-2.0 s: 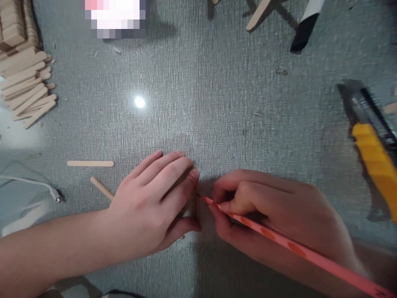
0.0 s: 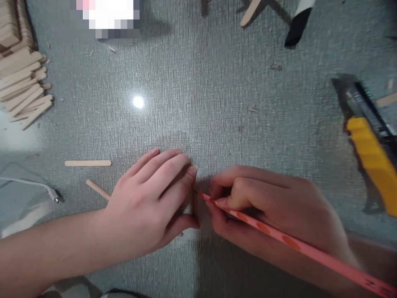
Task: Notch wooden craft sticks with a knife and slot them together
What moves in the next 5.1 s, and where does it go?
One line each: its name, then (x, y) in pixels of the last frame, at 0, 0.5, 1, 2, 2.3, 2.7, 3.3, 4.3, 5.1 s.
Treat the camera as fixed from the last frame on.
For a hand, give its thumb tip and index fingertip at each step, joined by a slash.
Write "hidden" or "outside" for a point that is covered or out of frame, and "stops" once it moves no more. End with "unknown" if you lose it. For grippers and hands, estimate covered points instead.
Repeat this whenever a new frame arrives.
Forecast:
pink pencil with orange spots: (292, 243) (292, 244) (291, 244) (301, 246) (307, 238) (311, 236) (229, 185) (259, 234) (251, 239)
clear plastic set square: (185, 207) (185, 206) (186, 206) (186, 206) (184, 206) (182, 207) (165, 202) (189, 229) (198, 211)
left hand: (199, 219)/(193, 175) (198, 219)/(194, 176) (198, 218)/(194, 176) (196, 224)/(191, 174) (198, 227)/(193, 173) (198, 224)/(190, 175) (153, 177)/(165, 179) (164, 223)/(184, 236) (188, 217)/(197, 201)
right hand: (212, 196)/(235, 218) (213, 197)/(237, 221) (212, 197)/(233, 221) (215, 198)/(237, 222) (222, 197)/(244, 216) (224, 201)/(245, 218) (244, 214)/(213, 215) (231, 193)/(206, 191) (215, 200)/(204, 204)

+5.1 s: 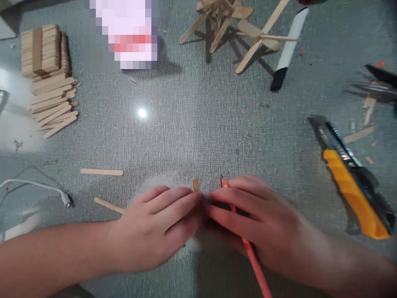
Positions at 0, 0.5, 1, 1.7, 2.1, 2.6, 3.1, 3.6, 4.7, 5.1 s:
pink pencil with orange spots: (249, 250) (247, 248) (251, 244) (251, 241) (252, 240) (252, 240) (252, 241) (252, 241) (290, 237) (291, 239)
clear plastic set square: (202, 222) (200, 220) (203, 220) (201, 215) (200, 213) (201, 212) (201, 212) (202, 212) (205, 216) (206, 217)
left hand: (192, 227)/(201, 213) (188, 220)/(199, 206) (194, 222)/(198, 216) (185, 241)/(197, 223) (191, 242)/(199, 223) (194, 242)/(204, 220) (197, 232)/(205, 216) (198, 230)/(206, 213) (198, 229)/(206, 215) (199, 230)/(205, 221)
right hand: (217, 213)/(207, 216) (216, 213)/(207, 213) (221, 207)/(213, 212) (218, 207)/(213, 209) (219, 206)/(215, 211) (219, 205)/(217, 212) (220, 202)/(215, 211) (221, 203)/(215, 212) (224, 204)/(240, 224) (222, 205)/(237, 225)

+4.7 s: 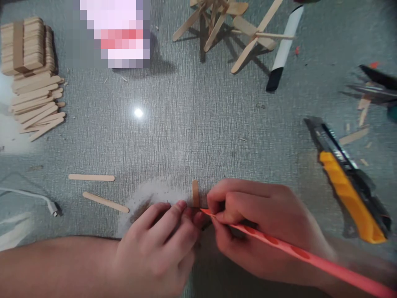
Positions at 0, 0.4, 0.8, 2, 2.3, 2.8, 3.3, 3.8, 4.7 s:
pink pencil with orange spots: (290, 249) (291, 251) (291, 251) (291, 249) (294, 248) (294, 251) (297, 250) (286, 264) (287, 256)
left hand: (194, 237)/(202, 222) (195, 239)/(201, 228) (195, 238)/(201, 223) (192, 237)/(200, 225) (193, 236)/(201, 224) (194, 238)/(201, 222) (193, 236)/(202, 220) (192, 246)/(199, 232) (189, 241)/(195, 228)
right hand: (220, 212)/(237, 234) (218, 212)/(234, 234) (218, 212)/(233, 234) (219, 211)/(231, 233) (221, 211)/(233, 233) (221, 211)/(235, 236) (223, 211)/(241, 233) (223, 218)/(235, 243) (224, 217)/(236, 240)

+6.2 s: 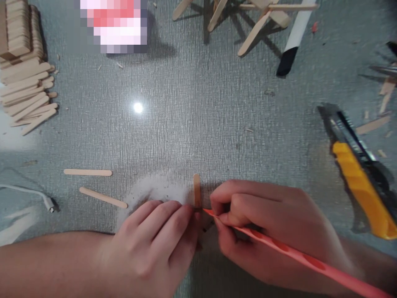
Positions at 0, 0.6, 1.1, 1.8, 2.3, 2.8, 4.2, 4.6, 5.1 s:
pink pencil with orange spots: (294, 253) (291, 253) (290, 254) (290, 250) (293, 251) (305, 250) (263, 258) stops
clear plastic set square: (202, 223) (201, 223) (201, 223) (201, 222) (202, 223) (189, 213) (190, 207) stops
left hand: (189, 236)/(194, 224) (189, 239)/(196, 223) (189, 237)/(196, 224) (190, 237)/(197, 222) (190, 238)/(195, 225) (188, 236)/(194, 223) (182, 223)/(193, 211) (186, 219)/(194, 207) (187, 221)/(193, 205)
right hand: (223, 212)/(236, 235) (221, 211)/(231, 233) (218, 210)/(233, 234) (221, 211)/(233, 233) (223, 211)/(237, 235) (232, 205)/(229, 217) (224, 205)/(201, 202) (225, 207)/(202, 200) (221, 205)/(202, 198)

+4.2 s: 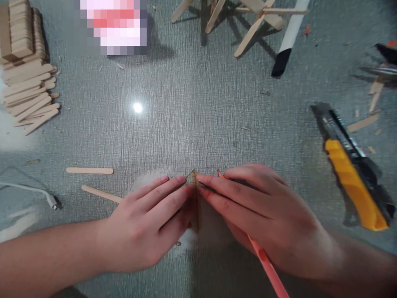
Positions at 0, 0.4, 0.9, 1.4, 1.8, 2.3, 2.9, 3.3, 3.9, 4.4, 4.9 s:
pink pencil with orange spots: (257, 248) (258, 249) (258, 247) (258, 246) (258, 246) (298, 241) (284, 247) (285, 248) (284, 247) (285, 244) (286, 244)
right hand: (222, 201)/(199, 197) (222, 203)/(201, 196) (219, 200)/(200, 194) (220, 201)/(201, 194) (220, 201)/(200, 194) (228, 206)/(233, 221) (217, 204)/(234, 226) (215, 203)/(231, 223) (217, 206)/(237, 229) stops

